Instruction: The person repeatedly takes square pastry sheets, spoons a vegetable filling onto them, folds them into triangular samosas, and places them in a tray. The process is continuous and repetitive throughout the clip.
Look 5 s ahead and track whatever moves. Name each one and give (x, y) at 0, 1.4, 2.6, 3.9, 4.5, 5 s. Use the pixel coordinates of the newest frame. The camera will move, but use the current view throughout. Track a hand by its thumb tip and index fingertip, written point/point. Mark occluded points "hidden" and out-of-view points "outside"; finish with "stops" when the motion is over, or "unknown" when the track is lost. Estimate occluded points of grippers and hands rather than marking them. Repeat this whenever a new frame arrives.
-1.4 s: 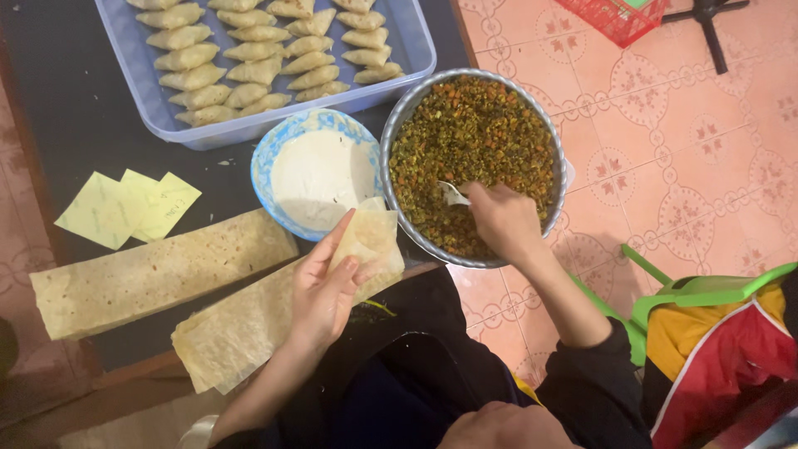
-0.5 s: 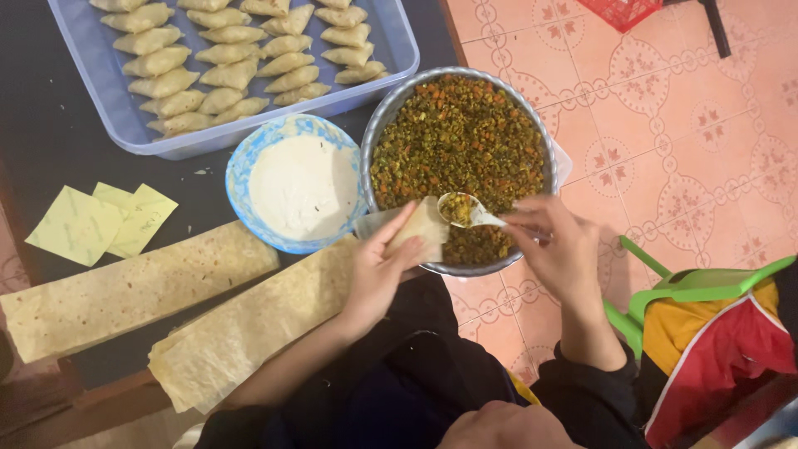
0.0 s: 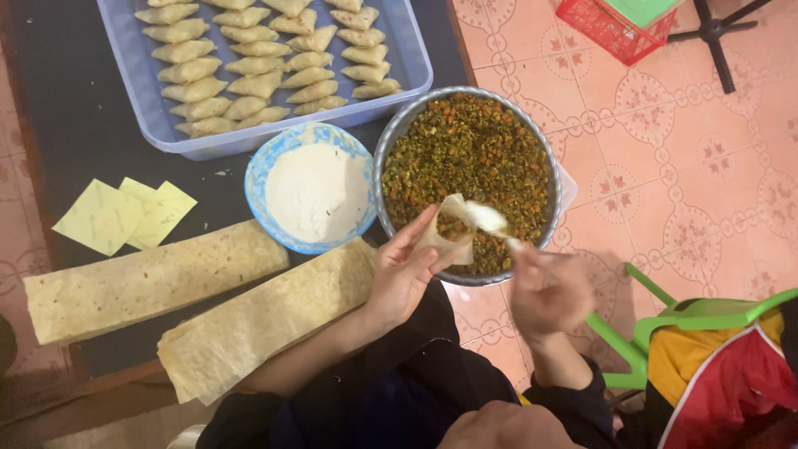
white plastic spoon: (503, 232) (480, 223) stops
pastry sheet folded into a samosa: (449, 233) (408, 246) (396, 288) (366, 283) (309, 252) (322, 262)
left hand: (433, 253)/(431, 209) (401, 262)/(396, 228) (380, 259)/(398, 275) (332, 261)/(360, 272) (289, 267)/(287, 233) (298, 276)/(312, 244)
right hand: (514, 243)/(544, 250) (436, 277)/(470, 218) (402, 273)/(376, 264) (385, 269)/(408, 217) (358, 270)/(373, 225) (384, 235)/(353, 232)

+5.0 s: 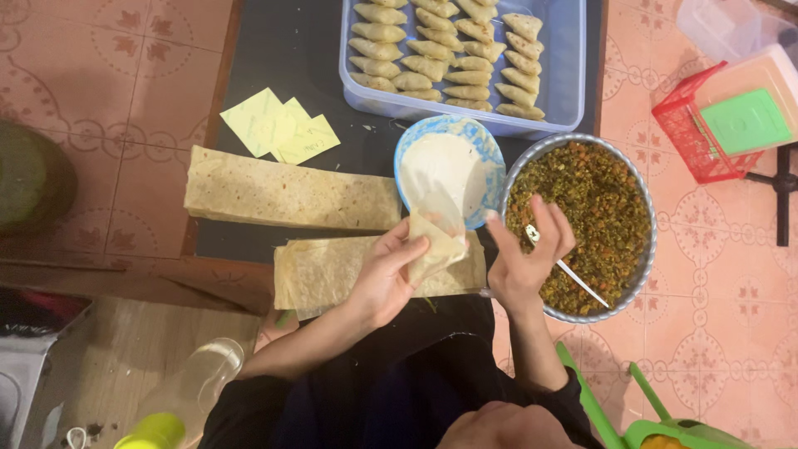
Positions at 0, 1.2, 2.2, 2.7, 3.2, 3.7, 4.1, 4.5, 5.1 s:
pastry sheet folded into a samosa: (435, 237) (410, 249) (452, 258) (506, 108) (517, 20) stops
pastry sheet folded into a samosa: hidden hidden hidden hidden hidden (359, 252) (362, 284) (557, 278) (435, 308)
left hand: (424, 240)/(438, 218) (407, 269)/(416, 234) (438, 258)/(438, 207) (386, 248)/(373, 204) (348, 237)/(343, 212) (287, 257)/(272, 238) (321, 297)/(311, 300) (353, 307)/(348, 299) (434, 244)/(447, 214)
right hand: (503, 236)/(484, 222) (461, 238)/(434, 236) (484, 248)/(507, 218) (538, 87)/(541, 81) outside (447, 263)/(450, 213) (419, 288)/(446, 239) (658, 290)/(720, 291) (478, 367)/(480, 285)

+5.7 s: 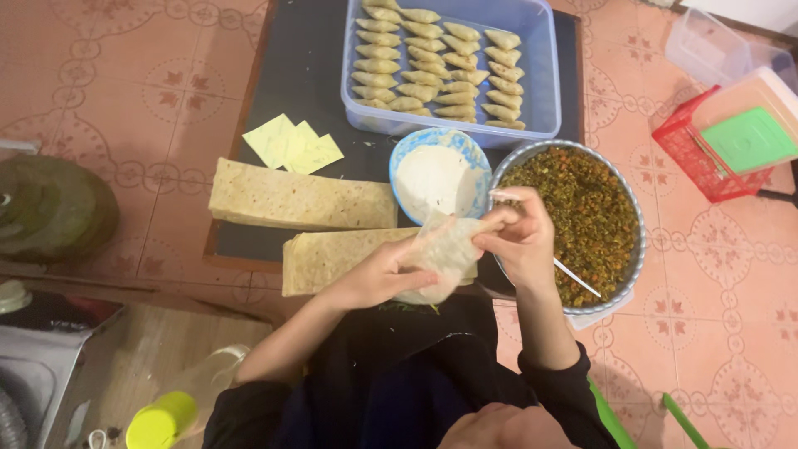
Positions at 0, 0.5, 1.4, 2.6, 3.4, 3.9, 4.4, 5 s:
white plastic spoon: (570, 273) (570, 273) (570, 273) (570, 273) (525, 260) (533, 266) (521, 251) (532, 266)
pastry sheet folded into a samosa: (443, 253) (464, 263) (461, 265) (482, 275) (476, 235) (478, 219) (476, 226) (484, 227)
left hand: (433, 274)/(450, 239) (441, 273)/(455, 242) (436, 242)/(429, 192) (479, 263)/(495, 248) (451, 251)/(460, 217) (454, 235)/(458, 195) (451, 236)/(456, 203) (466, 238)/(467, 208)
right hand: (475, 235)/(496, 188) (512, 234)/(543, 205) (460, 269)/(485, 217) (504, 271)/(541, 237) (561, 265)/(564, 239) (572, 261)/(568, 228) (547, 256)/(552, 236) (560, 272)/(579, 257)

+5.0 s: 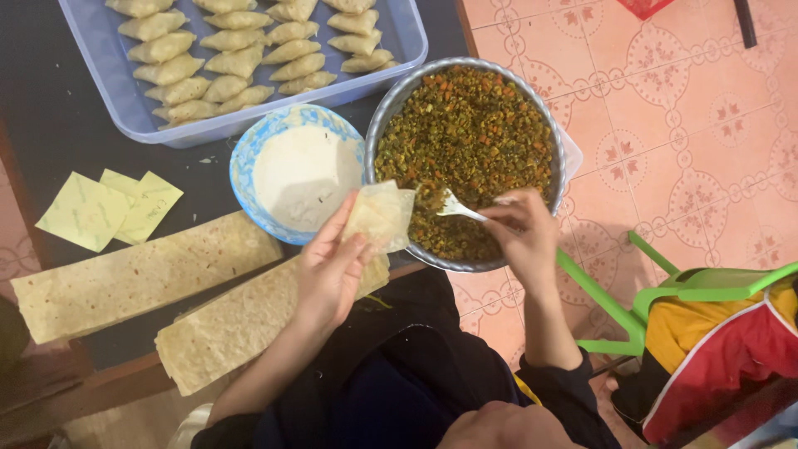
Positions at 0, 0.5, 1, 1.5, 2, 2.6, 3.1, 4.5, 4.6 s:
white plastic spoon: (464, 210) (480, 221) (454, 210) (470, 213) (521, 209) (492, 224) stops
pastry sheet folded into a samosa: (378, 220) (440, 219) (387, 213) (380, 213) (438, 218) (436, 243) (435, 240) (296, 261) (300, 259)
left hand: (363, 239)/(356, 195) (427, 237)/(428, 195) (369, 243)/(357, 196) (362, 239)/(351, 193) (420, 239)/(420, 201) (431, 254)/(431, 211) (404, 246)/(394, 204) (286, 269)/(297, 248) (295, 271)/(302, 251)
right hand: (488, 218)/(502, 197) (509, 245)/(516, 253) (484, 218)/(488, 193) (501, 221)/(513, 193) (532, 229)/(555, 213) (468, 275)/(471, 235) (448, 264)/(515, 207) (337, 188)/(304, 182) (353, 191)/(316, 192)

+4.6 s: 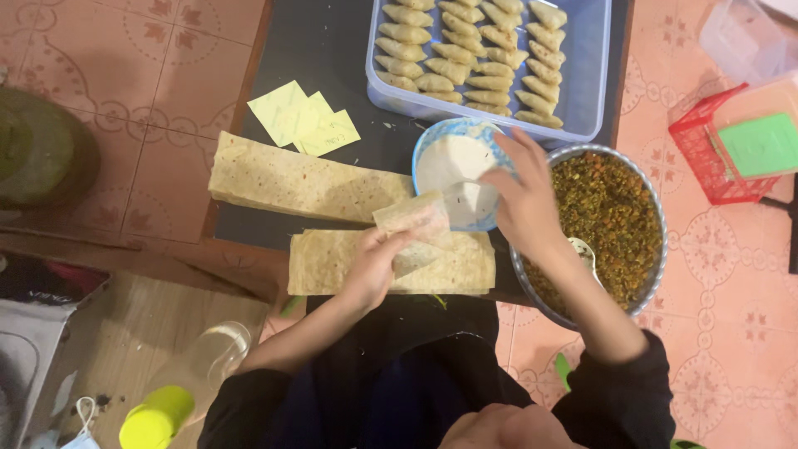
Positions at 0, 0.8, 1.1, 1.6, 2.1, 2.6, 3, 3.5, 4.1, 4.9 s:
pastry sheet folded into a samosa: (414, 229) (485, 295) (471, 287) (466, 254) (469, 260) (478, 270) (469, 262) (470, 264) (476, 285) outside
left hand: (407, 237)/(418, 224) (476, 301)/(507, 287) (456, 264)/(474, 263) (474, 270)/(460, 210) (473, 275)/(482, 244) (484, 277)/(500, 238) (472, 245)/(478, 206) (478, 248)/(478, 202) (488, 283)/(486, 213) (408, 220)/(400, 183)
right hand: (501, 196)/(477, 182) (485, 281)/(489, 225) (496, 284)/(572, 257) (492, 274)/(543, 236) (494, 266)/(486, 258) (497, 272)/(525, 261) (504, 277)/(533, 257) (488, 278)/(514, 250) (500, 281)/(516, 236) outside

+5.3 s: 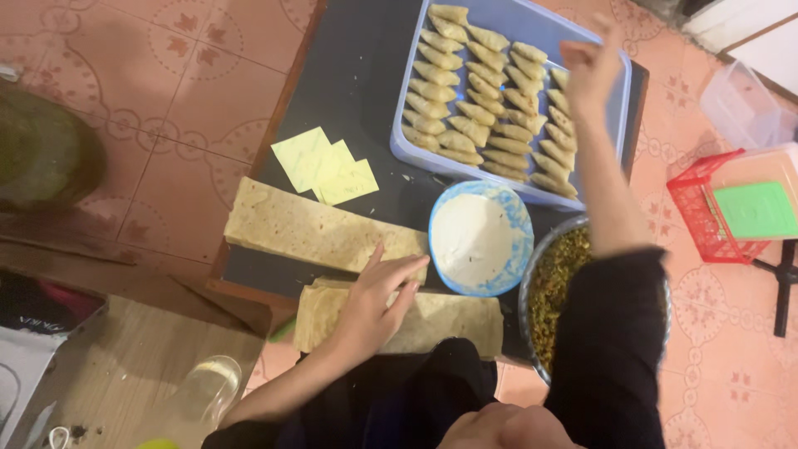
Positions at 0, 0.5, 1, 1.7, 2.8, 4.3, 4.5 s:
thin pastry sheet: hidden (412, 354) (396, 370) (380, 370) (499, 421) (496, 391) (500, 392)
left hand: (412, 286)/(423, 260) (337, 330)/(332, 306) (372, 360)/(365, 356) (325, 356)/(330, 329) (474, 393)/(491, 375) (462, 390)/(486, 354) (456, 390)/(489, 350)
right hand: (585, 49)/(599, 7) (475, 371)/(477, 342) (419, 374)/(444, 337) (405, 349)/(424, 323) (542, 405)/(633, 354) (477, 390)/(544, 324) (479, 381)/(540, 320)

